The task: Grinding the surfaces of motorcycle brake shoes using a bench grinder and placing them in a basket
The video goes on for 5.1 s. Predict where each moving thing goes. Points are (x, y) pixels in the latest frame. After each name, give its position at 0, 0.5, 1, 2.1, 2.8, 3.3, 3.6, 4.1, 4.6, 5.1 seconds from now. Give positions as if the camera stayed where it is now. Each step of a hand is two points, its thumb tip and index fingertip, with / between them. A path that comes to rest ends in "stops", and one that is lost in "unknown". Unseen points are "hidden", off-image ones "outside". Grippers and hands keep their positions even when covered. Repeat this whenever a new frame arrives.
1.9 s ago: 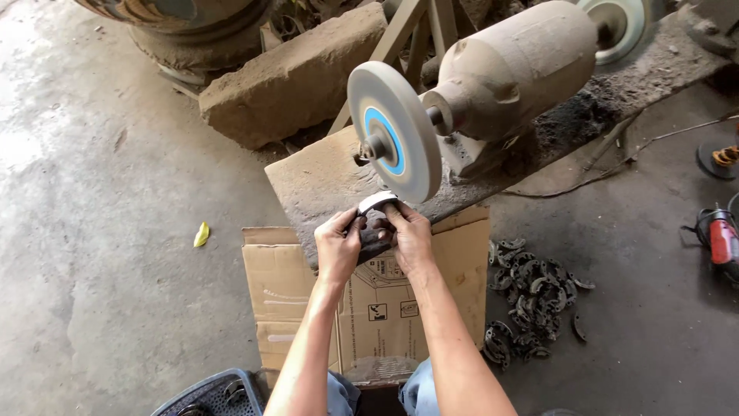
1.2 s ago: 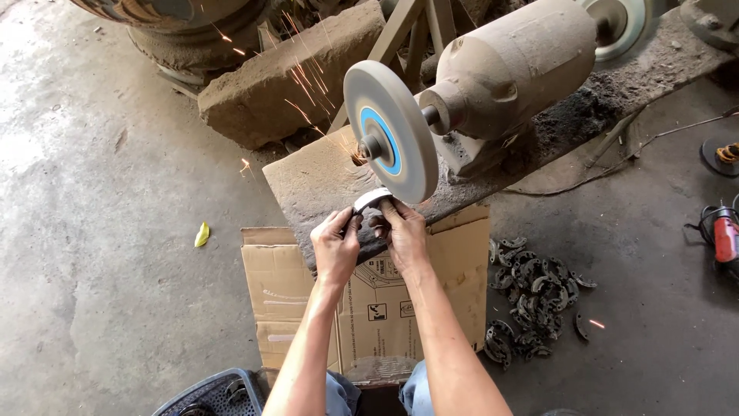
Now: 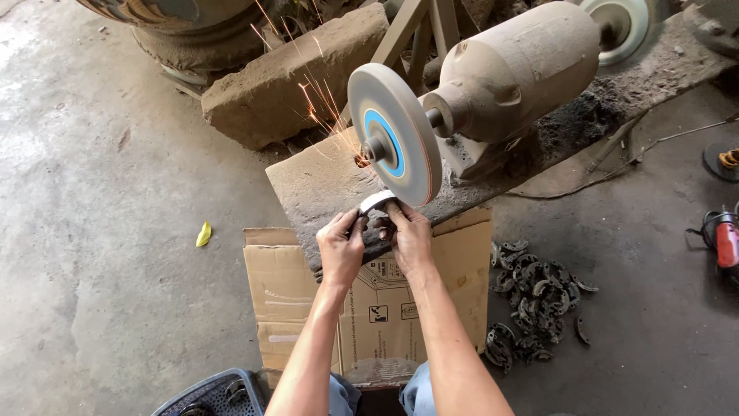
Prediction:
curved metal brake shoe: (376, 202) (379, 202) (387, 202) (378, 201) (401, 208) (407, 209) (414, 211) (388, 210) (395, 212) (389, 209)
left hand: (362, 216)/(366, 211) (365, 214)/(370, 206) (374, 210)/(379, 203) (364, 211)/(366, 204) (395, 220)/(397, 209) (401, 218)/(404, 207) (404, 211)/(407, 204) (377, 232)/(380, 223) (395, 234)/(402, 228) (383, 232)/(387, 223)
right hand: (386, 203)/(384, 199) (392, 204)/(390, 202) (401, 202)/(399, 203) (388, 203)/(387, 200) (416, 198)/(414, 196) (422, 195)/(417, 194) (429, 194)/(428, 193) (395, 206)/(393, 204) (406, 202)/(403, 209) (402, 204)/(396, 208)

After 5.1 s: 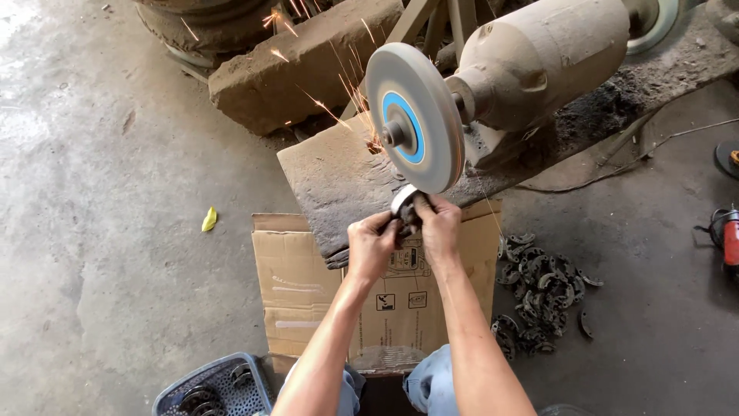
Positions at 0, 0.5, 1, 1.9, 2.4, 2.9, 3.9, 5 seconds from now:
curved metal brake shoe: (404, 199) (400, 196) (394, 192) (390, 193) (396, 192) (391, 199) (418, 199) (430, 204)
left hand: (397, 222)/(402, 213) (389, 212)/(393, 204) (380, 208)/(382, 202) (374, 208)/(377, 200) (383, 202)/(387, 194) (371, 212)/(374, 204) (412, 208)/(416, 204) (411, 199)/(414, 199)
right hand: (417, 195)/(411, 198) (411, 195)/(407, 193) (404, 193)/(399, 193) (400, 194)/(397, 191) (408, 195)/(404, 193) (401, 205)/(400, 201) (435, 189)/(433, 189) (442, 204)/(434, 208)

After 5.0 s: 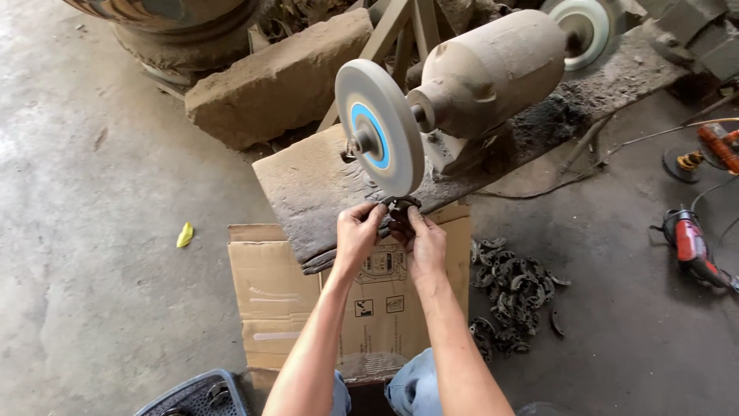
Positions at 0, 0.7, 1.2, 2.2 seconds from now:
curved metal brake shoe: (401, 207) (378, 208) (389, 207) (374, 221)
left hand: (383, 203)/(386, 203) (375, 220)/(379, 217) (366, 217)/(373, 210) (376, 250)/(376, 242)
right hand: (412, 206)/(405, 211) (388, 200)/(386, 204) (395, 209)/(395, 208) (375, 216)/(373, 217)

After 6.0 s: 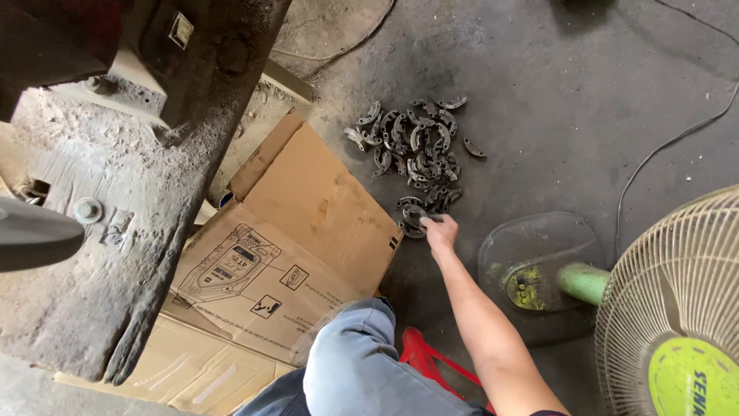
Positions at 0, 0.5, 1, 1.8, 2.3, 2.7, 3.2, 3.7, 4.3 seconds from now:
curved metal brake shoe: (425, 216) (409, 200) (392, 193) (136, 228) (117, 222) (104, 237) (96, 243) (98, 243) (106, 240)
right hand: (422, 220)/(428, 219) (416, 201)/(414, 193) (388, 198)/(393, 189) (159, 209)/(167, 199) (128, 198)/(132, 189) (114, 210)/(121, 203) (104, 212)/(108, 205) (99, 212)/(103, 201) (107, 212)/(109, 204)

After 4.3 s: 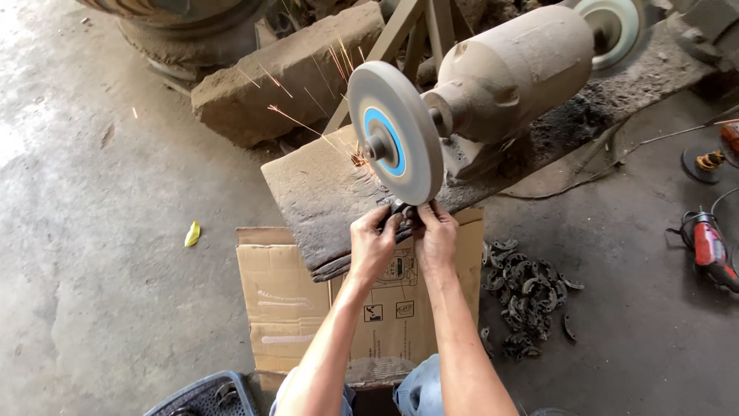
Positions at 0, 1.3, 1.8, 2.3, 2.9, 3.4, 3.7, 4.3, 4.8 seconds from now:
curved metal brake shoe: (403, 209) (395, 208) (377, 206) (389, 208) (380, 205) (380, 208) (380, 205) (384, 205) (376, 203)
left hand: (395, 213)/(397, 208) (391, 211)/(394, 203) (368, 223)/(368, 213) (384, 222)/(385, 213) (371, 218)/(371, 207) (371, 221)/(367, 208) (374, 219)/(369, 207) (378, 215)/(375, 204) (364, 216)/(364, 205)
right hand: (418, 198)/(417, 194) (413, 197)/(412, 195) (387, 203)/(385, 201) (401, 203)/(400, 202) (391, 200)/(389, 200) (390, 205)/(390, 203) (391, 204)/(391, 200) (399, 204)/(398, 202) (388, 204)/(387, 201)

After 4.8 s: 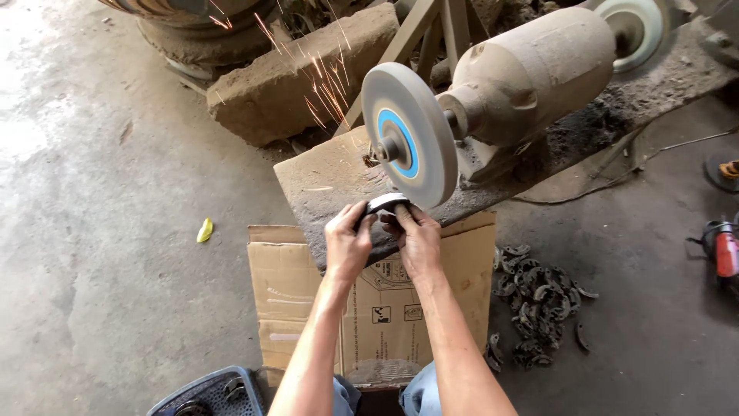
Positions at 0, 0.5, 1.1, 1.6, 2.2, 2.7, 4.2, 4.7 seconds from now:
curved metal brake shoe: (387, 203) (394, 208) (390, 206) (389, 203) (405, 210) (407, 211) (423, 215) (407, 209)
left hand: (375, 216)/(375, 205) (385, 221)/(384, 208) (384, 217)/(383, 206) (378, 216)/(377, 203) (400, 220)/(401, 207) (403, 225)/(404, 214) (418, 208)/(419, 202) (401, 219)/(401, 214)
right hand: (399, 205)/(398, 201) (407, 205)/(408, 202) (404, 205)/(403, 203) (402, 204)/(402, 200) (423, 203)/(425, 200) (422, 198)/(421, 198) (440, 193)/(441, 190) (422, 203)/(424, 199)

